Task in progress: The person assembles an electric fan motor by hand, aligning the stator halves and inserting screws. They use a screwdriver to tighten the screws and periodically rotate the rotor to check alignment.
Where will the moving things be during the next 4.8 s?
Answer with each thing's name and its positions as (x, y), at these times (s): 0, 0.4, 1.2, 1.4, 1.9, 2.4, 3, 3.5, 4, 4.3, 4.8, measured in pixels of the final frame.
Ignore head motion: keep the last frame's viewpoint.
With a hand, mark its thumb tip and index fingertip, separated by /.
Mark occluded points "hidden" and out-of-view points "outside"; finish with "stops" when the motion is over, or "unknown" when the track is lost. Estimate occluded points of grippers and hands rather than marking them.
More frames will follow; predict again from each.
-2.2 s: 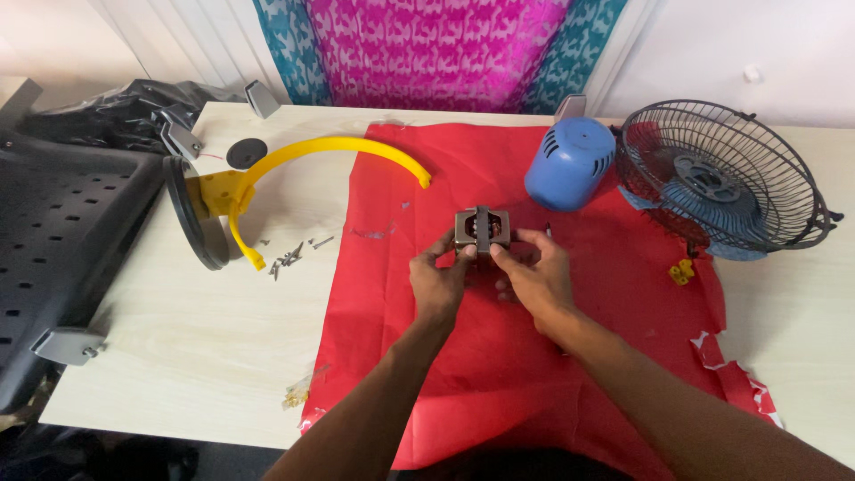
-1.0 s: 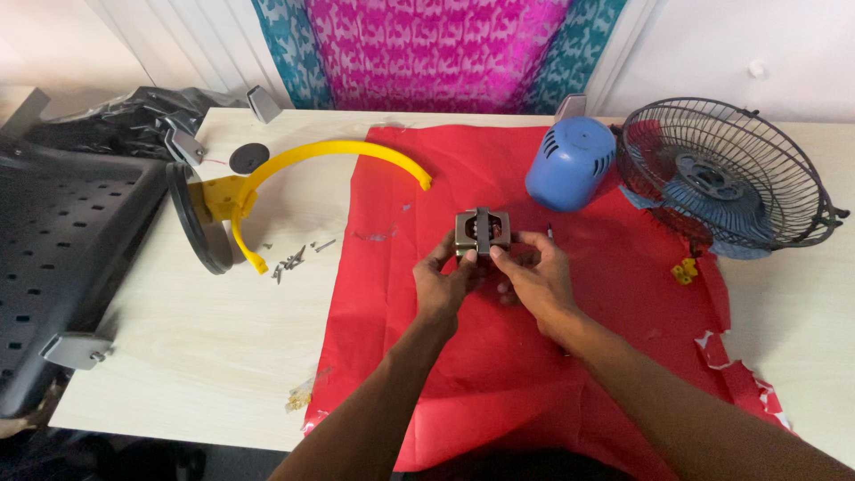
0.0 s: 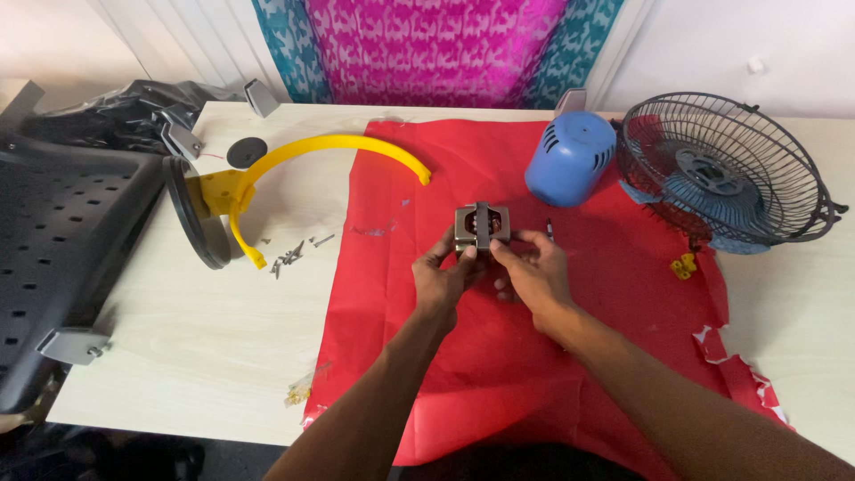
left hand: (472, 251)/(460, 224) (469, 244)/(450, 232) (471, 244)/(462, 224) (471, 249)/(462, 226) (469, 238)/(453, 220) (472, 247)/(455, 210) (466, 240)/(451, 223) (466, 255)/(448, 221) (466, 229)/(463, 219) (469, 238)/(457, 213) (463, 247)/(446, 227)
right hand: (495, 246)/(508, 237) (492, 248)/(507, 239) (493, 247)/(505, 238) (492, 245)/(506, 238) (494, 247)/(517, 228) (499, 244)/(508, 245) (493, 250)/(519, 231) (491, 244)/(505, 246) (493, 249)/(515, 221) stops

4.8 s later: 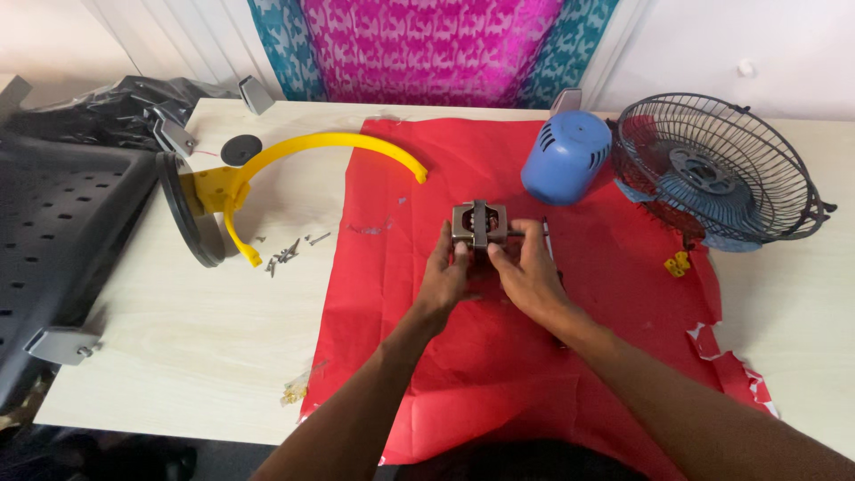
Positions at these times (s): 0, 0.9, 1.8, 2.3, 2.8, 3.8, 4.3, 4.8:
metal fan motor: (480, 223) (478, 228) (479, 227) (479, 225) (481, 227) (477, 242) stops
left hand: (461, 248)/(444, 229) (467, 248)/(456, 213) (467, 253)/(449, 219) (462, 228)/(464, 225) (466, 253)/(443, 216) (461, 227)/(440, 219) (467, 227)/(446, 217) (458, 223)/(447, 215)
right hand: (488, 243)/(510, 219) (491, 251)/(510, 236) (491, 248)/(507, 231) (494, 253)/(513, 207) (490, 238)/(503, 221) (489, 235)/(486, 229) (490, 228)/(493, 227) (495, 218)/(497, 228)

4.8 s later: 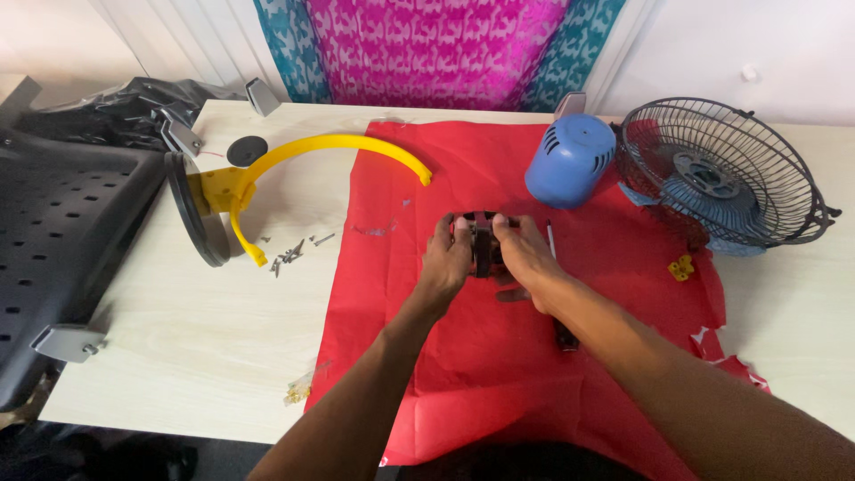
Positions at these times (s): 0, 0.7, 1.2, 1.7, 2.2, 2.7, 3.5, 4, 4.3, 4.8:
dark-handled screwdriver: (558, 285) (558, 285) (558, 285) (558, 285) (558, 285) (558, 285) (558, 285) (569, 286) (564, 251) (571, 266)
left hand: (461, 223)/(449, 216) (470, 234)/(449, 215) (460, 218)/(438, 218) (463, 230)/(440, 215) (469, 239)/(450, 210) (468, 229)/(450, 208) (473, 215)/(460, 206) (476, 206)/(474, 201) (475, 219)/(470, 200) (465, 223)/(463, 205)
right hand: (497, 218)/(500, 229) (493, 224)/(501, 226) (485, 229)/(503, 215) (487, 230)/(502, 221) (494, 230)/(505, 223) (494, 231)/(507, 226) (558, 244)/(558, 222) (557, 257)/(551, 238) (538, 228)/(536, 207) (524, 252)/(506, 239)

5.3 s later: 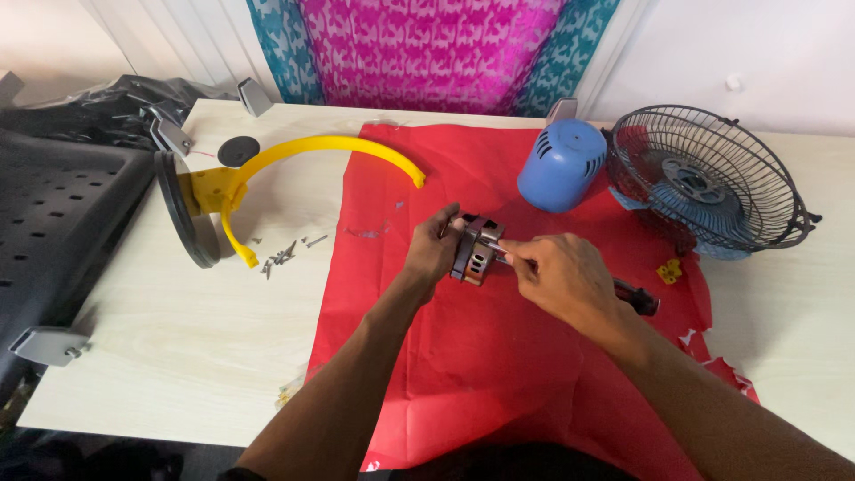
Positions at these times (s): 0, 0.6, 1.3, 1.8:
dark-handled screwdriver: (566, 271) (566, 273) (556, 286) (547, 277)
right hand: (512, 257)/(502, 246) (512, 254)/(503, 245) (502, 249)/(498, 270) (484, 253)/(493, 253)

